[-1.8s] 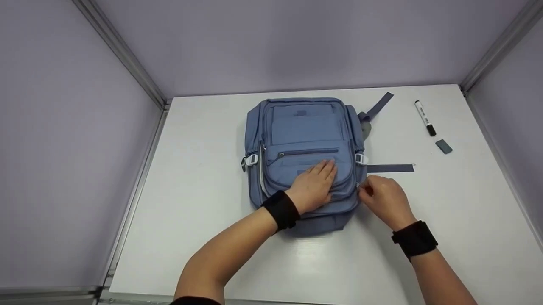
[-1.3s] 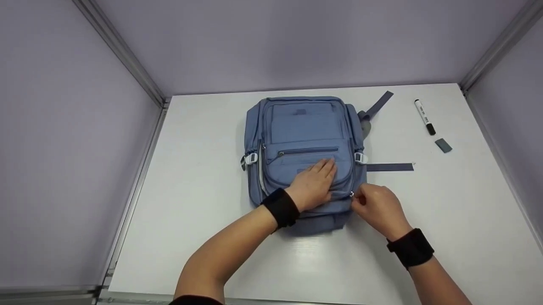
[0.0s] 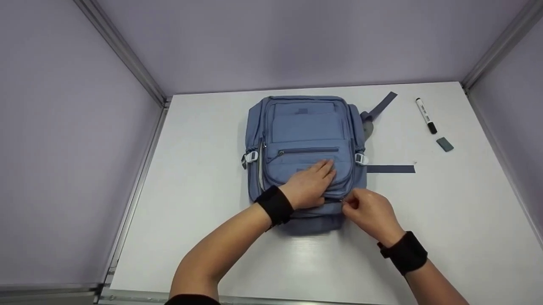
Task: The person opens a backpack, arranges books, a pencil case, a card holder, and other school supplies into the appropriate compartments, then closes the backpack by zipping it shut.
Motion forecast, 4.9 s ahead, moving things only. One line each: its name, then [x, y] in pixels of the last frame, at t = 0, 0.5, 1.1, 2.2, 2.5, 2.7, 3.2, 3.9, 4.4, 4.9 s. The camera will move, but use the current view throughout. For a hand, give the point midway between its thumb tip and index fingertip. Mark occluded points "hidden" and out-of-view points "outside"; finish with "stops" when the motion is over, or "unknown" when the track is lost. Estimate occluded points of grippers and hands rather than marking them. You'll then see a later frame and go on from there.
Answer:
left hand: [330, 183] [330, 186] [330, 203] [302, 202] [292, 202] [285, 202] [287, 202] [279, 201] [266, 196] [267, 191]
right hand: [346, 203] [334, 205] [333, 205] [335, 194] [335, 193] [335, 194] [311, 198] [299, 197] stops

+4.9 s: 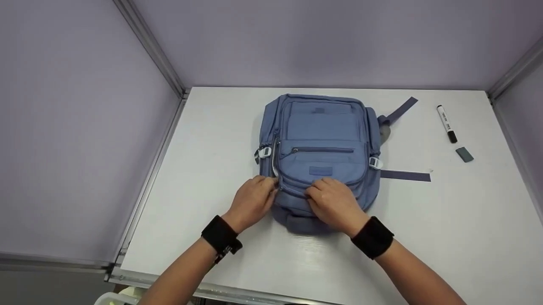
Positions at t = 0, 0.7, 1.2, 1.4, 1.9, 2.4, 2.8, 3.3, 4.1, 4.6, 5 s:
left hand: [278, 186] [273, 179] [268, 171] [268, 171] [271, 174] [270, 165] [270, 153] [268, 143] [270, 133] [271, 134] [275, 133]
right hand: [307, 194] [295, 192] [296, 192] [296, 192] [291, 190] [291, 190] [291, 190] [292, 191] [293, 194] [292, 193] [295, 181]

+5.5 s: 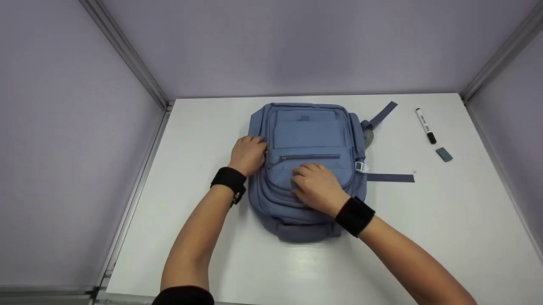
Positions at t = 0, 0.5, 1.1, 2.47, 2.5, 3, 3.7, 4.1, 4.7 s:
left hand: [266, 147] [264, 149] [263, 151] [261, 165] [261, 165] [262, 166] [263, 180] [266, 187] [268, 187]
right hand: [293, 184] [292, 190] [296, 192] [289, 187] [288, 185] [274, 164] [274, 165] [274, 166] [299, 184]

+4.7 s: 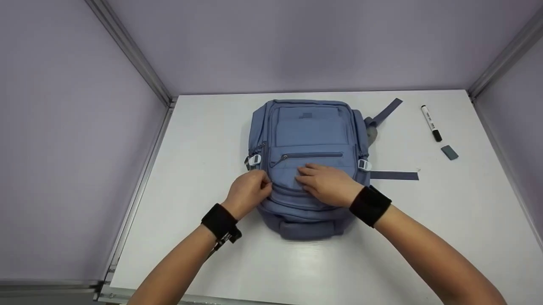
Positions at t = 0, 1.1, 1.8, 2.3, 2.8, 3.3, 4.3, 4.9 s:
left hand: [269, 184] [295, 196] [297, 193] [292, 187] [291, 190] [293, 190] [315, 191] [321, 192]
right hand: [300, 181] [300, 184] [299, 190] [300, 191] [305, 195] [327, 193] [331, 191] [353, 187]

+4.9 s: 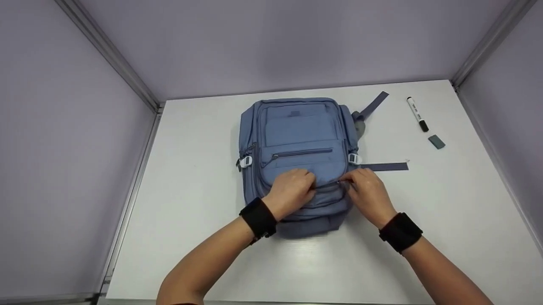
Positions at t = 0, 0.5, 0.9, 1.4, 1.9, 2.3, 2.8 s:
left hand: [313, 188] [326, 182] [325, 182] [325, 183] [325, 184] stops
right hand: [344, 181] [345, 182] [352, 172] [353, 154] [351, 142] [354, 142] [366, 144]

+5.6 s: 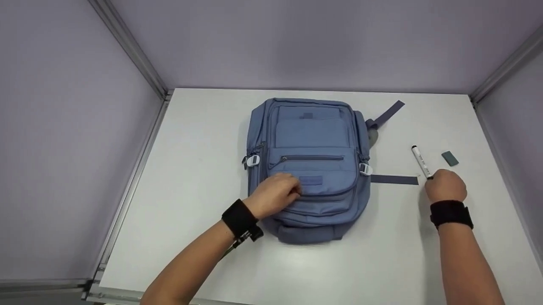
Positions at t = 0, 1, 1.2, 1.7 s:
white marker with black cap: [423, 164] [420, 151] [411, 147] [388, 148]
left hand: [301, 192] [302, 185] [302, 178] [303, 148]
right hand: [431, 183] [425, 159] [417, 153] [393, 150]

